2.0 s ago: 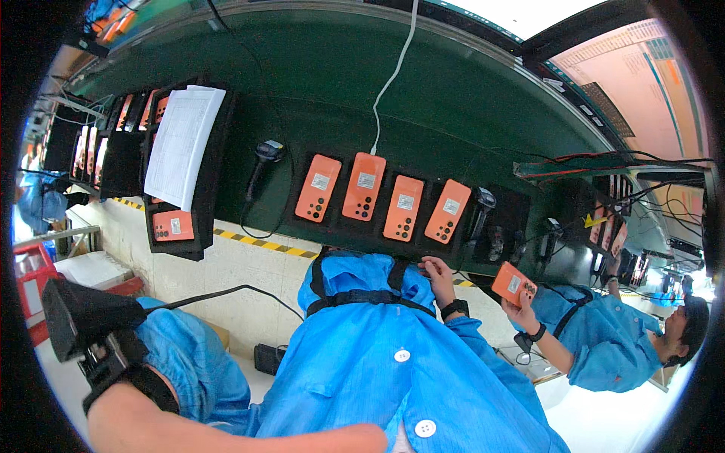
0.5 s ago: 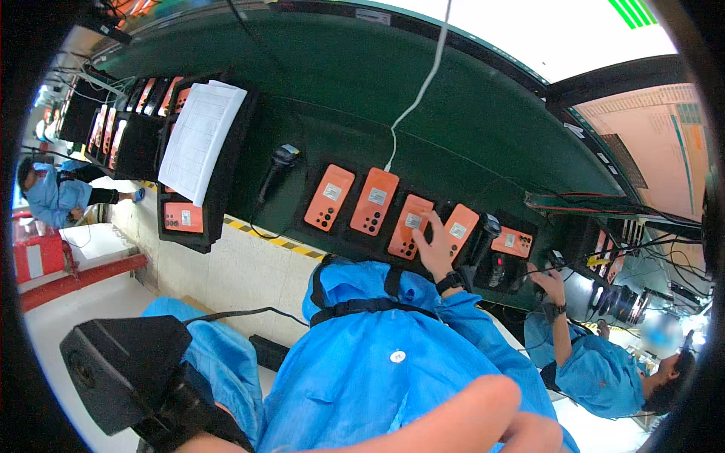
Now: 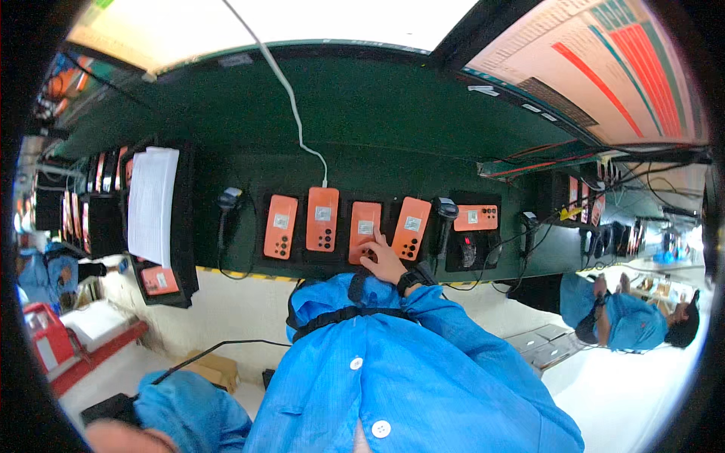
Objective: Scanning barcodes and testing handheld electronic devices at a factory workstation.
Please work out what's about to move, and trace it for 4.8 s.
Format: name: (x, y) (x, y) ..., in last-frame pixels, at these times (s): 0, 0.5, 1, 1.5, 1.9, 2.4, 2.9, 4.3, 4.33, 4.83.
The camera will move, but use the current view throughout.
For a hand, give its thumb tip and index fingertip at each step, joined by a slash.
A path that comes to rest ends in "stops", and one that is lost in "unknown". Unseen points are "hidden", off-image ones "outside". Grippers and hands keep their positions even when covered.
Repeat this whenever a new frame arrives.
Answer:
orange smartphone: (364, 232) (364, 232) (364, 232) (364, 232) (364, 232) (364, 232) (364, 232) (364, 256) stops
white USB cable: (289, 91) (289, 91) (289, 91) (278, 41) (287, 70) (311, 56) (258, 96) (272, 52) (257, 55) (206, 39)
black barcode scanner: (229, 206) (229, 206) (229, 206) (229, 206) (229, 206) (244, 206) (343, 242) (233, 208) stops
left hand: outside (323, 239)/(312, 219) (333, 229)/(330, 224) (322, 237)/(318, 226) (294, 227)/(280, 207) (255, 220)/(248, 217) (348, 256)/(339, 250) (365, 256)/(366, 245) (364, 257)/(366, 245) (357, 255)/(358, 244)
right hand: (357, 263)/(357, 250) (391, 249)/(389, 242) (374, 223)/(371, 216) (367, 190)/(357, 200) (377, 230)/(375, 233) (384, 219)/(380, 223) (380, 218)/(366, 216) (377, 246)/(376, 241) (376, 246)/(376, 241) (369, 247)/(370, 242)

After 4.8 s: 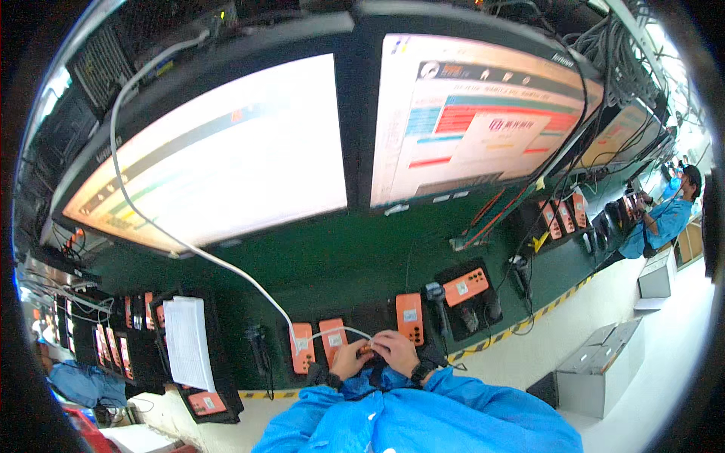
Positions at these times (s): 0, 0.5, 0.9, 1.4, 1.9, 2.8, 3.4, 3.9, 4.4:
orange smartphone: (368, 351) (362, 325) stops
orange smartphone: (410, 318) (403, 323) (403, 326) (391, 337) (374, 344) (385, 333) (379, 351) (385, 359) (396, 358)
white USB cable: (210, 258) (236, 241) stops
black USB cable: hidden hidden hidden hidden hidden hidden (421, 300) (420, 314) (422, 318)
left hand: (371, 355)/(369, 346) (342, 335)/(337, 325) (367, 348)/(362, 335) (401, 363)/(376, 332) (371, 339)/(386, 328) (366, 310)/(396, 315) (371, 346)/(388, 354) (378, 357)/(394, 364) (388, 357)/(397, 367)
right hand: (376, 346)/(376, 342) (398, 299)/(410, 291) (413, 286)/(413, 292) (428, 300)/(422, 298) (439, 309)/(449, 297) (436, 318)/(448, 305) (411, 318)/(407, 317) (402, 338)/(398, 336) (409, 344)/(404, 340)

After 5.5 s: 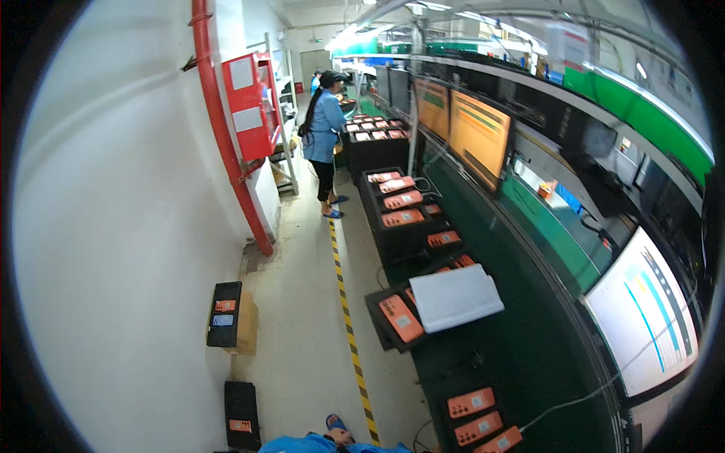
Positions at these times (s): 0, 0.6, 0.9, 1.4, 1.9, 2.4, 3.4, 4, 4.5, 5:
white USB cable: hidden (427, 150) (427, 150) (427, 150) (427, 150) (433, 144) (427, 140) (414, 131) (434, 139) (440, 149)
white USB cable: hidden (440, 154) (440, 154) (440, 154) (462, 162) (459, 155) (480, 199) (493, 249) (490, 251) (462, 173)
black foam tray of phones: (399, 200) (399, 200) (399, 200) (399, 200) (399, 200) (399, 200) (424, 225) (460, 242) (483, 253) (483, 253)
left hand: (351, 441)/(351, 437) (329, 370)/(331, 373) (295, 345)/(298, 349) (326, 231)/(330, 235) (389, 172)/(391, 174) (423, 191)/(422, 191) (404, 183)/(402, 179) (417, 180)/(419, 179) (389, 186)/(390, 187) (393, 197)/(392, 201)
right hand: outside/(496, 452) (335, 360)/(335, 358) (308, 298)/(306, 302) (361, 203)/(361, 204) (430, 210)/(436, 220) (427, 196)/(428, 204) (438, 250)/(439, 259) (451, 282)/(458, 289) (436, 295)/(430, 298) (416, 239)/(407, 242)

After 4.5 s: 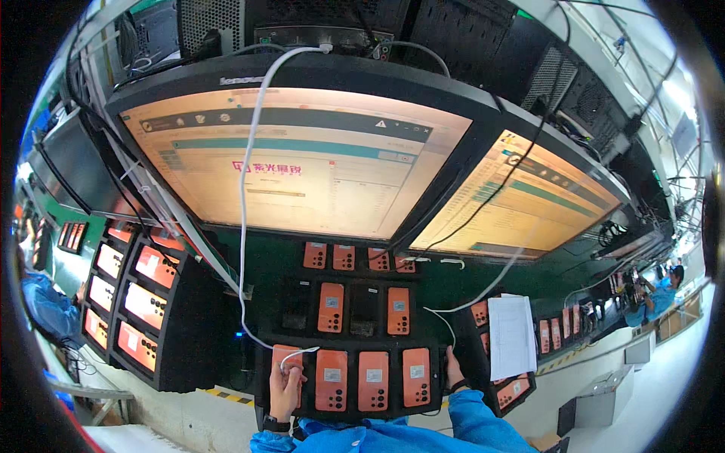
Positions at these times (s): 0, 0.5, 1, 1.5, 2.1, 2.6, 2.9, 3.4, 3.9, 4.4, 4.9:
white USB cable: (244, 215) (297, 237) (276, 225) (254, 233) (234, 221) (295, 267) (293, 286) (295, 275) (255, 266) (301, 222) (340, 239)
white USB cable: (493, 285) (492, 283) (470, 275) (470, 281) (464, 247) (426, 280) (444, 293) (456, 280) (448, 272) stops
black barcode scanner: hidden (452, 391) (440, 388) (442, 383) (430, 351) stops
black barcode scanner with blue light: (241, 340) (241, 340) (241, 340) (241, 340) (241, 340) (241, 340) (241, 340) (241, 340) (241, 340) (247, 331) (262, 379)
orange smartphone: (416, 377) (416, 377) (416, 377) (416, 377) (416, 376) (431, 377) (433, 384) (436, 382) (417, 362) stops
left hand: (296, 368)/(295, 367) (342, 379)/(346, 382) (390, 379)/(391, 381) (404, 379)/(392, 369) (408, 367)/(391, 361) (412, 378)/(406, 371) (416, 383)/(409, 379) (421, 383)/(415, 378) (363, 369)/(370, 371) (257, 341)/(250, 332) (266, 392)/(265, 395)
right hand: (452, 347)/(438, 350) (475, 377)/(451, 384) (453, 379)/(443, 382) (453, 373)/(440, 378) (436, 350)/(434, 354) (441, 357)/(436, 354) (443, 367)/(439, 364) (447, 371)/(443, 367) (422, 331)/(424, 323) (351, 362)/(340, 369) (319, 361)/(316, 357)

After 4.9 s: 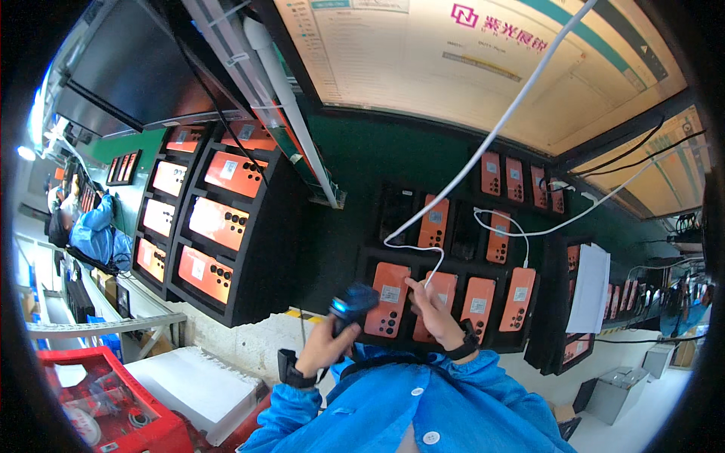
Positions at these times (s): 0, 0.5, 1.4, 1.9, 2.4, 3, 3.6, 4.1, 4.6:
white USB cable: (481, 149) (460, 112) (421, 120) (405, 151) (405, 151) (405, 151) hidden hidden hidden
black barcode scanner with blue light: (351, 308) (349, 297) (332, 240) (332, 240) (332, 240) hidden hidden hidden hidden
orange smartphone: (387, 300) (387, 300) (387, 314) (382, 284) (399, 290) stops
left hand: (354, 324)/(350, 326) (355, 315)/(346, 308) (392, 315)/(391, 303) (381, 273)/(373, 250) (469, 370)/(474, 363) (527, 429)/(530, 425) (591, 392)/(588, 391) (613, 344)/(611, 339) (608, 296)/(604, 293)
right hand: (421, 288)/(411, 282) (398, 280)/(403, 283) (403, 301)/(402, 294) (467, 317)/(467, 307) (416, 425)/(416, 424) (495, 427)/(492, 424) (516, 420)/(512, 419) (588, 374)/(585, 374) (604, 328)/(602, 327)

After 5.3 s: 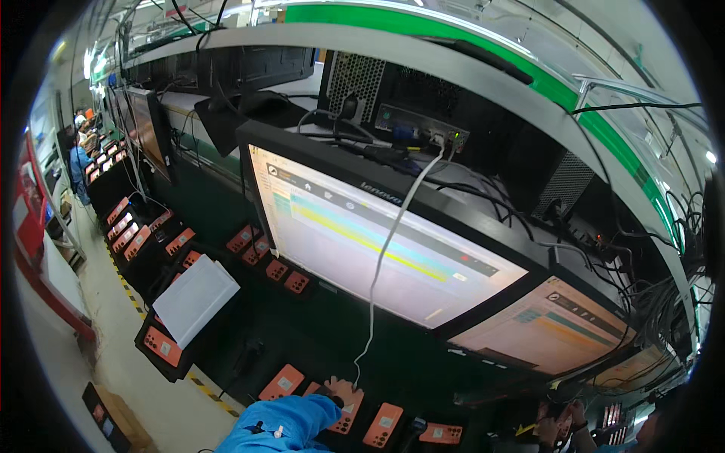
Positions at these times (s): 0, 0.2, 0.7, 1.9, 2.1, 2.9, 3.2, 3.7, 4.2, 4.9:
white USB cable: (382, 255) (382, 255) (363, 258) (336, 260) (344, 271) (341, 262) (337, 258) (334, 258) (331, 253) (340, 251)
left hand: (360, 393)/(349, 392) (360, 391)/(349, 392) (364, 384)/(357, 386) (289, 394)/(287, 397) (289, 399)/(285, 402) (292, 411)/(292, 412) (290, 409)/(290, 407) (292, 410)/(291, 409) (291, 415)/(290, 413) (292, 420)/(290, 420)
right hand: outside outside outside (374, 418)/(376, 415) (373, 420)/(378, 416) (365, 430)/(365, 427) (361, 429)/(364, 425) (360, 427)/(364, 426) (385, 398)/(395, 394) (386, 396)/(392, 403)

